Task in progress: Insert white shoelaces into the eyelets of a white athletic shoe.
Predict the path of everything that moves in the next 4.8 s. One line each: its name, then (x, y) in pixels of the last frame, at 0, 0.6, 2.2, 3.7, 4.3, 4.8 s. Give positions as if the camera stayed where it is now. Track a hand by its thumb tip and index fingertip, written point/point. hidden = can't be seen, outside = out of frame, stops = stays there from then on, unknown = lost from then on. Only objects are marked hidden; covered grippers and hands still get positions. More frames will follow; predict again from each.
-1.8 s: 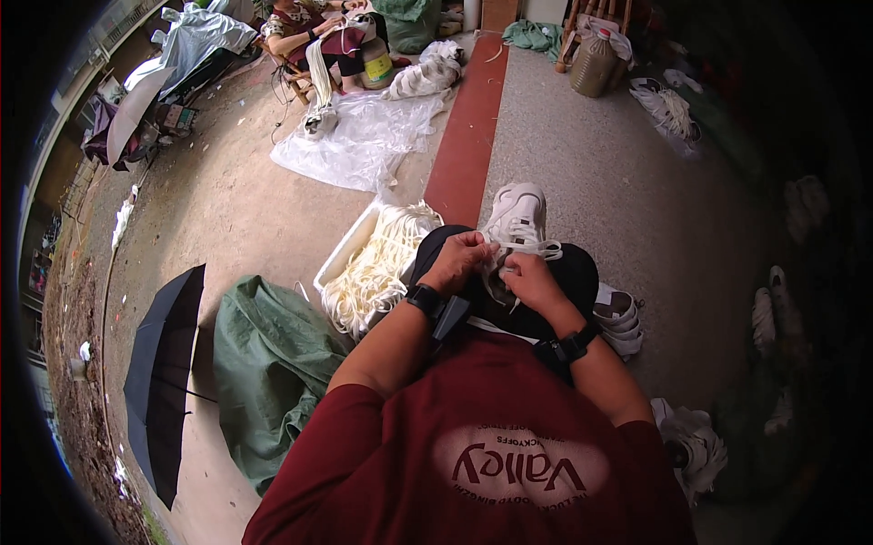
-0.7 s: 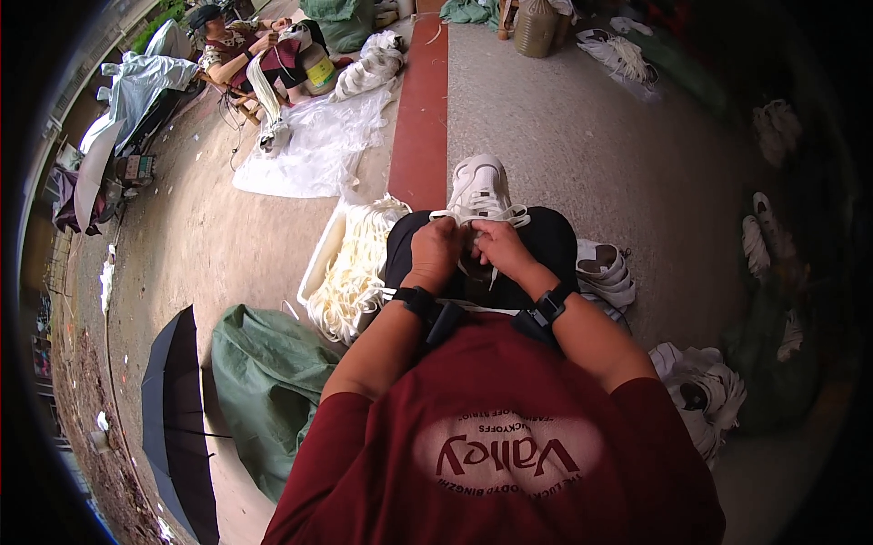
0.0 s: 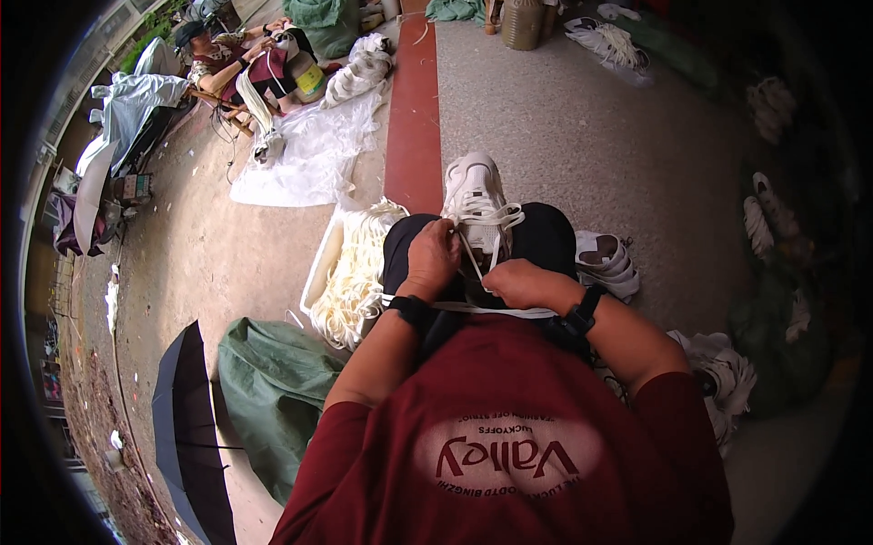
white athletic shoe: (602, 255) (602, 255) (602, 255) (602, 255) (589, 177) (574, 184)
white shoelace: (480, 221) (480, 215) (462, 205) stops
left hand: (454, 233)/(451, 228) (431, 215)/(431, 217) (245, 479)/(272, 497) (442, 240)/(439, 238) (485, 269)/(488, 243) (470, 246)/(473, 237)
right hand: (499, 291)/(495, 289) (483, 277)/(483, 276) (483, 277)/(480, 275) (486, 268)/(478, 258) (597, 209)/(608, 185) (577, 217)/(585, 197)

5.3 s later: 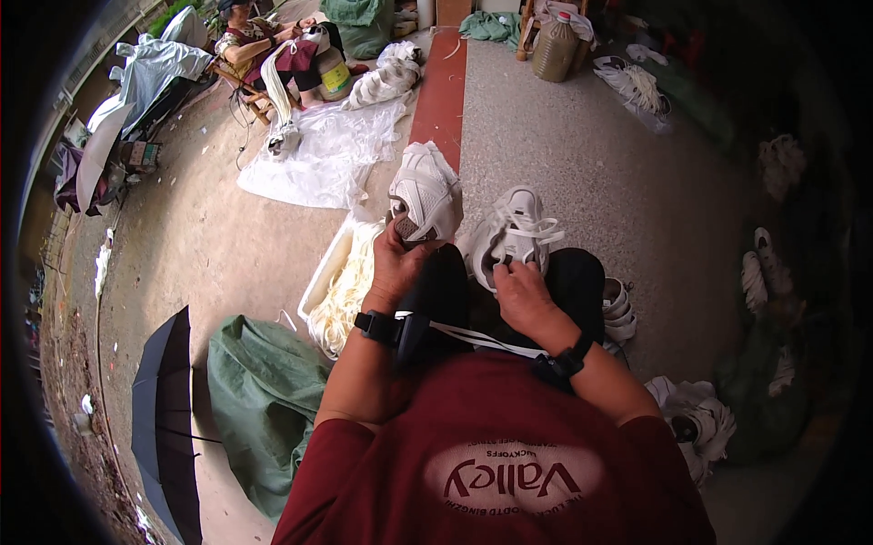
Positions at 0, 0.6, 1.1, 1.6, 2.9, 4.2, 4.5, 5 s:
white athletic shoe: (424, 193) (500, 250) (500, 236) (501, 244) (500, 250) stops
white shoelace: hidden hidden hidden hidden (538, 334) (493, 277) (489, 266) (493, 252)
left hand: (435, 244)/(425, 217) (502, 307)/(505, 301) (509, 257)/(504, 232) (496, 261)/(496, 240) (459, 353)/(459, 350) (515, 277)/(510, 266) (488, 268)/(486, 271) (486, 256)/(482, 254)
right hand: (503, 292)/(502, 279) (542, 244)/(550, 235) (503, 267)/(519, 233) (508, 281)/(521, 238) (603, 312)/(598, 312) (495, 283)/(500, 286) (514, 260)/(523, 259) (505, 252)/(510, 247)

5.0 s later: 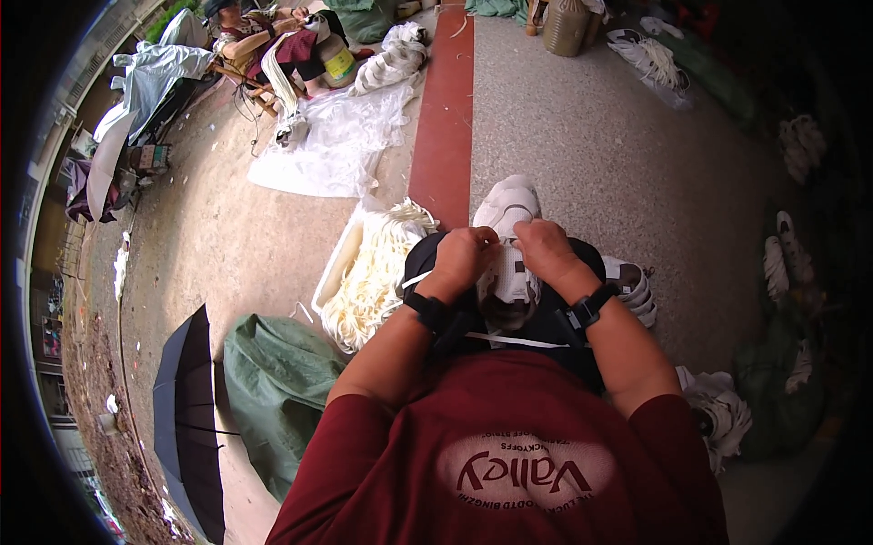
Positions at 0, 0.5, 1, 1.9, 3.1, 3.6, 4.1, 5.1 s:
white shoelace: (503, 244) (504, 240) (509, 237) (517, 233) (521, 237) (510, 240) (509, 236) (504, 234)
left hand: (496, 248)/(492, 246) (496, 240)/(492, 237) (500, 236)/(499, 235) (511, 237)/(502, 233) (457, 240)/(454, 236) (318, 277)/(320, 280) (259, 334)/(259, 337) (314, 357)/(312, 363)
right hand: (516, 243)/(522, 238) (515, 238)/(522, 235) (517, 236)/(530, 235) (524, 238)/(528, 237) (601, 220)/(602, 222) (797, 306)/(798, 302) (694, 294)/(694, 297) (531, 238)/(528, 234)

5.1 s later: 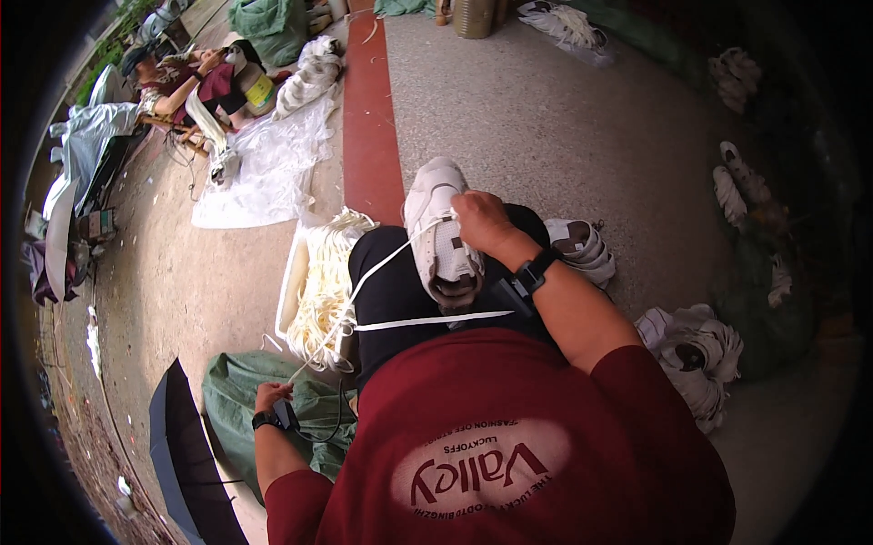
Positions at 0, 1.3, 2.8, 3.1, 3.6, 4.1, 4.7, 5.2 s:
white athletic shoe: (443, 230) (443, 212) (438, 231) (439, 225) (442, 214) (435, 207) (440, 212) (441, 227)
white shoelace: (439, 219) (448, 222) (431, 228) (432, 216) (438, 210) (399, 222) (434, 218) (442, 215)
left hand: (290, 384)/(289, 390) (450, 235)/(440, 229) (427, 225)/(421, 229) (431, 215)/(424, 214) (437, 214)/(424, 213) (446, 236)/(440, 230) (437, 230)/(436, 226) (422, 231)/(415, 230)
right hand: (464, 215)/(460, 212) (458, 222)/(456, 218) (451, 234)/(443, 220) (448, 231)/(442, 214) (452, 215)/(443, 210) (446, 224)/(442, 217) (445, 224)/(448, 224) (524, 167)/(524, 201)

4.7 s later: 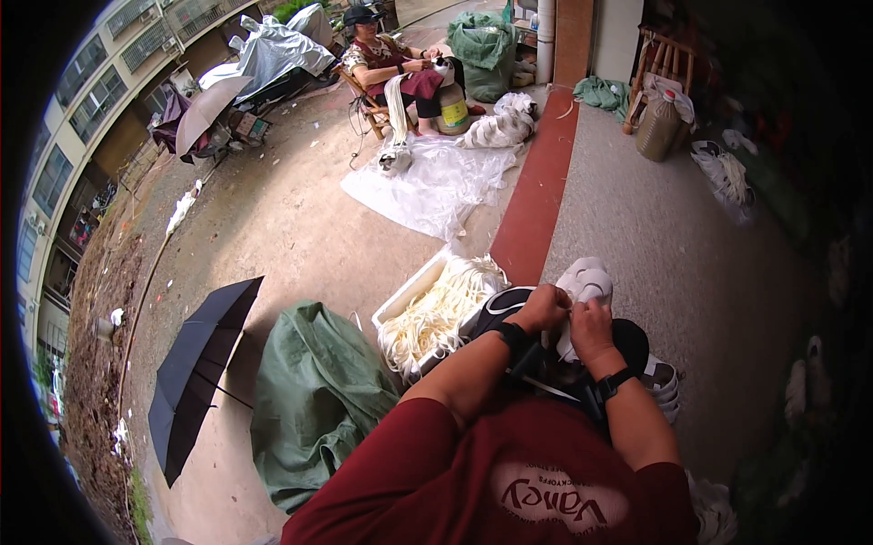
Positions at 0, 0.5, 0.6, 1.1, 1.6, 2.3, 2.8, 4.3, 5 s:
white athletic shoe: (580, 300) (575, 312) (580, 313) (583, 311) (582, 308) (582, 308) (582, 308) (580, 314) (582, 317)
white shoelace: (570, 302) (589, 303) (597, 306) (590, 319) (586, 318) (582, 323) (579, 322) (612, 324) (619, 312)
left hand: (567, 313)/(568, 309) (557, 307)/(552, 304) (563, 311)/(559, 308) (571, 326)/(568, 322) (576, 343)/(575, 339) (581, 334)/(580, 333) (575, 339)/(572, 338) (580, 300)/(580, 297) (582, 302)/(585, 275)
right hand: (577, 311)/(578, 312) (671, 295)/(660, 318) (705, 299)/(694, 323) (643, 330)/(644, 327) (587, 324)/(580, 326) (579, 337)/(578, 347) (577, 346)/(572, 352) (794, 341)/(773, 327) (783, 283)/(774, 258)

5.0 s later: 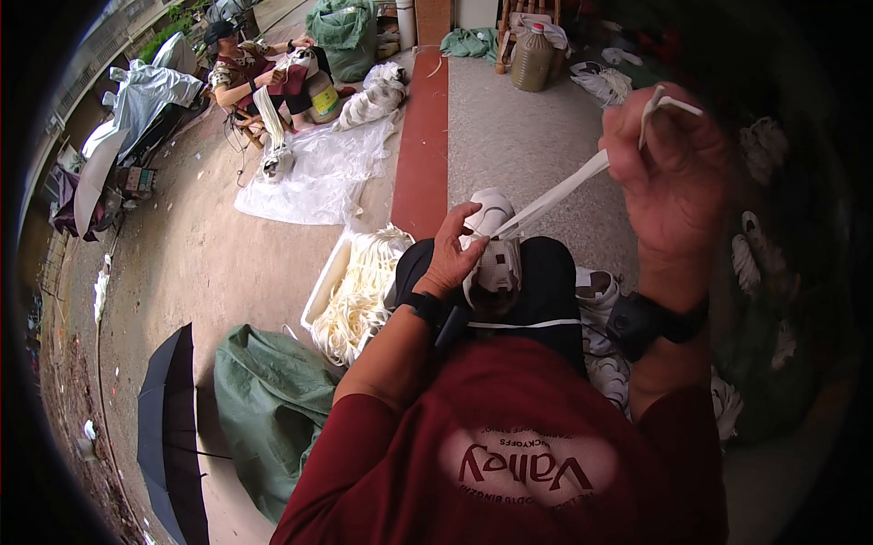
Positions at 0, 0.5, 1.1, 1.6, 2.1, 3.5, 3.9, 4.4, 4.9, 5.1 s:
white shoelace: (516, 225) (496, 239) (491, 239) (490, 249) (492, 259) (476, 243) (490, 249) stops
left hand: (484, 234)/(478, 208) (522, 291)/(504, 290) (521, 290)/(505, 291) (530, 295)/(511, 311) (541, 320)/(524, 333) (323, 257)/(337, 285) (302, 314)/(313, 325) (472, 254)/(462, 251) (472, 253)/(460, 247) (480, 286)/(478, 282)
right hand: (667, 120)/(645, 98) (525, 228)/(525, 229) (514, 224)/(509, 229) (482, 232)/(500, 238) (486, 225)/(501, 236) (531, 215)/(531, 239) (627, 277)/(625, 291) (521, 259)/(514, 246) (514, 230)/(517, 234) (515, 235)/(517, 238)

